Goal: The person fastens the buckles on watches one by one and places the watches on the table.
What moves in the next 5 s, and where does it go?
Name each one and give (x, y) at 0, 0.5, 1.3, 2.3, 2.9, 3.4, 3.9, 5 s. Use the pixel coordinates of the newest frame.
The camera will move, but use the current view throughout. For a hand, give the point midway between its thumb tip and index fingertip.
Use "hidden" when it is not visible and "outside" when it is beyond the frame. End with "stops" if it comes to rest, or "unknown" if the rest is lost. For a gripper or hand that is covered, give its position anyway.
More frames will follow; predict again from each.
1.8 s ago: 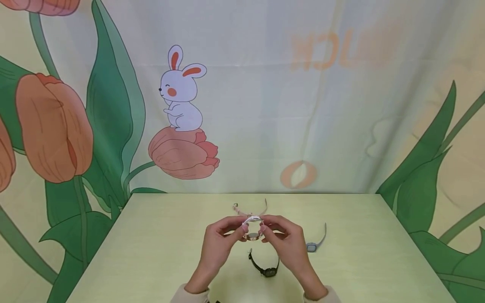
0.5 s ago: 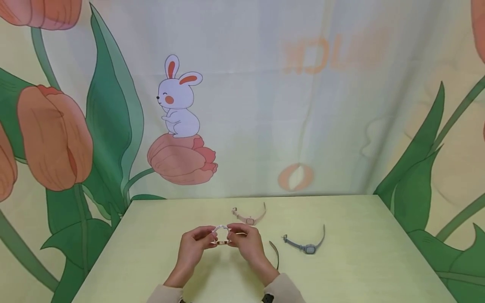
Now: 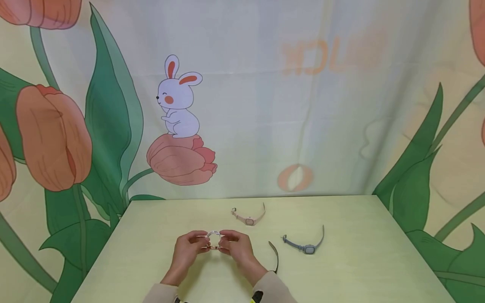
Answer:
black watch: (275, 263) (275, 263) (275, 263) (275, 263) (275, 263) (275, 263) (259, 268) (262, 272)
left hand: (208, 226) (207, 232) (204, 233) (223, 222) (236, 226) (242, 233) (250, 246) (248, 259)
right hand: (217, 228) (217, 233) (218, 233) (238, 218) (255, 225) (266, 235) (267, 247) (270, 256)

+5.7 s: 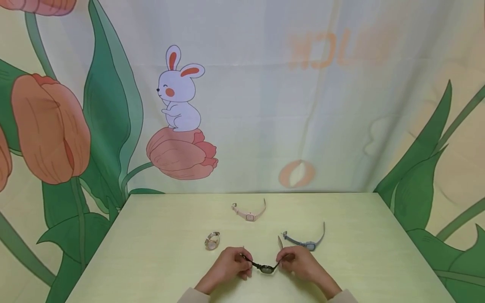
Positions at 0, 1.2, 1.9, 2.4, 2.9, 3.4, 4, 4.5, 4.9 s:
black watch: (265, 268) (259, 239) (258, 237) (258, 235) (260, 231) (259, 235) (259, 237) stops
left hand: (246, 251) (236, 212) (240, 213) (237, 207) (237, 205) (241, 205) (245, 208) (248, 211) (250, 213)
right hand: (269, 251) (262, 215) (266, 210) (267, 206) (267, 204) (265, 206) (262, 212) (258, 213) (257, 215)

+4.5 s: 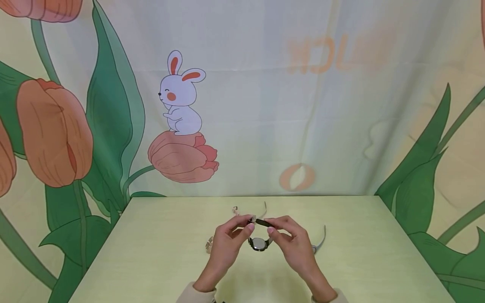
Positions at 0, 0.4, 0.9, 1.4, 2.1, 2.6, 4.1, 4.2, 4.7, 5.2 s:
left hand: (248, 213) (251, 216) (249, 215) (250, 216) (249, 216) (250, 217) (254, 222) (254, 223) (255, 225) (258, 225)
right hand: (258, 216) (257, 217) (256, 222) (257, 221) (257, 223) (255, 223) (254, 226) (255, 225) (256, 224) (257, 220)

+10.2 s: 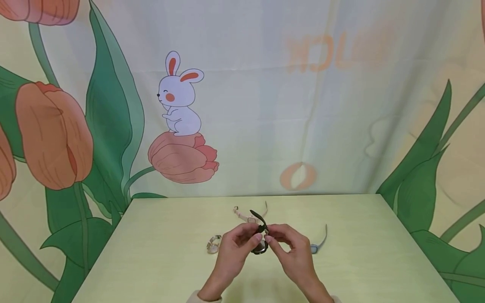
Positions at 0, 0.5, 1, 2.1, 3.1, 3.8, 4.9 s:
right hand: (259, 224) (260, 214) (258, 216) stops

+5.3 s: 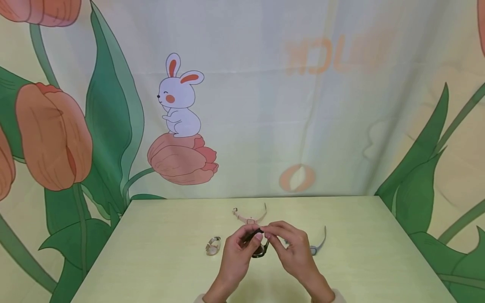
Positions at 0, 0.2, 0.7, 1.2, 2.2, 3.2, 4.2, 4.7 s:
left hand: (255, 222) (254, 221) (247, 227) (245, 226) (247, 227) (248, 226) (247, 227) (244, 228)

